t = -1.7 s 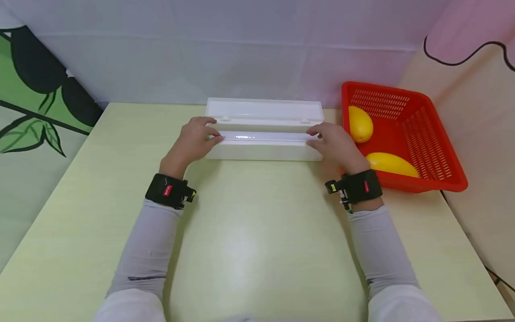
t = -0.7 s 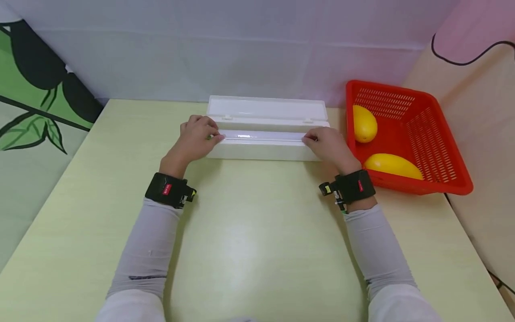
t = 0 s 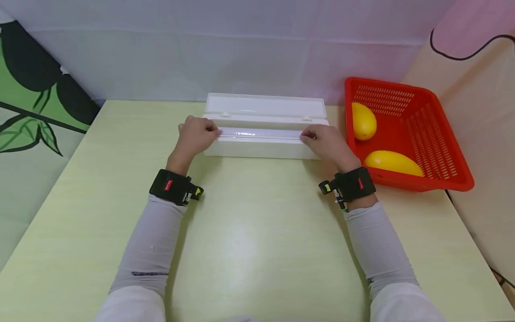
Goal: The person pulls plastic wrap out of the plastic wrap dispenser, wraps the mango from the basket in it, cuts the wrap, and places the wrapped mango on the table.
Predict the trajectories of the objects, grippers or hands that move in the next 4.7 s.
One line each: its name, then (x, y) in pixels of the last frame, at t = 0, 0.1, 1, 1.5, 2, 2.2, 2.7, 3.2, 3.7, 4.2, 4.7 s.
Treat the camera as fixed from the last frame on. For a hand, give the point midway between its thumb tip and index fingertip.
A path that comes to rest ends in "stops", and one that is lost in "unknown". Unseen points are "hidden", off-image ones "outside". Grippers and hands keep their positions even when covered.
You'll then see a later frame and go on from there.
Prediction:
clear plastic wrap: (262, 134) (261, 134) (258, 134) (259, 133) (261, 133) (264, 134) (262, 133) (263, 130) (265, 127) stops
left hand: (212, 133) (213, 134) (211, 125) (211, 121) (213, 123) (218, 130) (209, 132) (206, 126) (208, 121) (206, 117) (203, 113)
right hand: (293, 139) (293, 140) (291, 139) (292, 134) (294, 132) (297, 130) (301, 130) (304, 126) (309, 120) (313, 114) (316, 110)

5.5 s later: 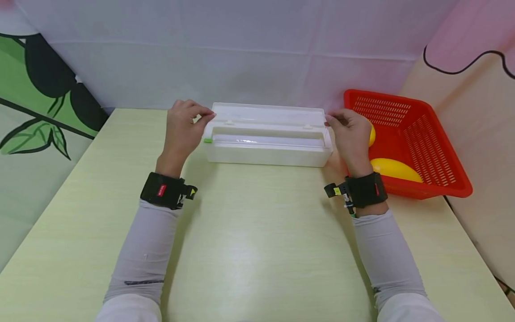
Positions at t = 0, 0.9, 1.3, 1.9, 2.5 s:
left hand: (207, 115) (205, 112) (203, 110) (201, 106) (198, 103)
right hand: (320, 114) (322, 109) (325, 107) (328, 103) (332, 101)

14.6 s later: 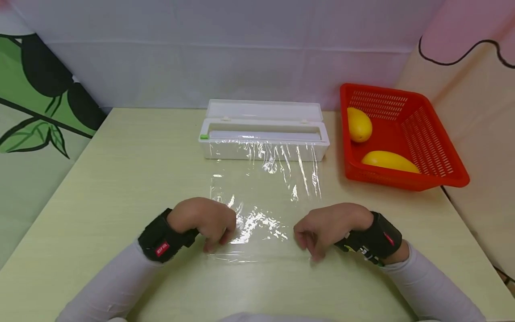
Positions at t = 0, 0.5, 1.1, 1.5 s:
left hand: (205, 246) (209, 233) (220, 159) (212, 117)
right hand: (303, 254) (300, 246) (307, 202) (343, 155)

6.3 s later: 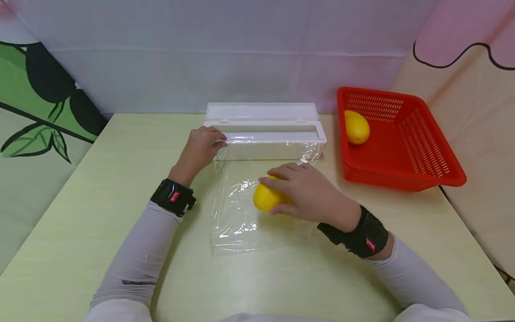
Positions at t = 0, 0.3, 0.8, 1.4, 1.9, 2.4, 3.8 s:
yellow mango: (281, 195) (272, 208) (268, 210) (269, 208) (270, 206) stops
left hand: (220, 143) (220, 143) (220, 144) (221, 145) (220, 146) (221, 146) (211, 178)
right hand: (258, 197) (246, 209) (240, 210) (239, 207) (240, 205) (241, 203) (312, 197)

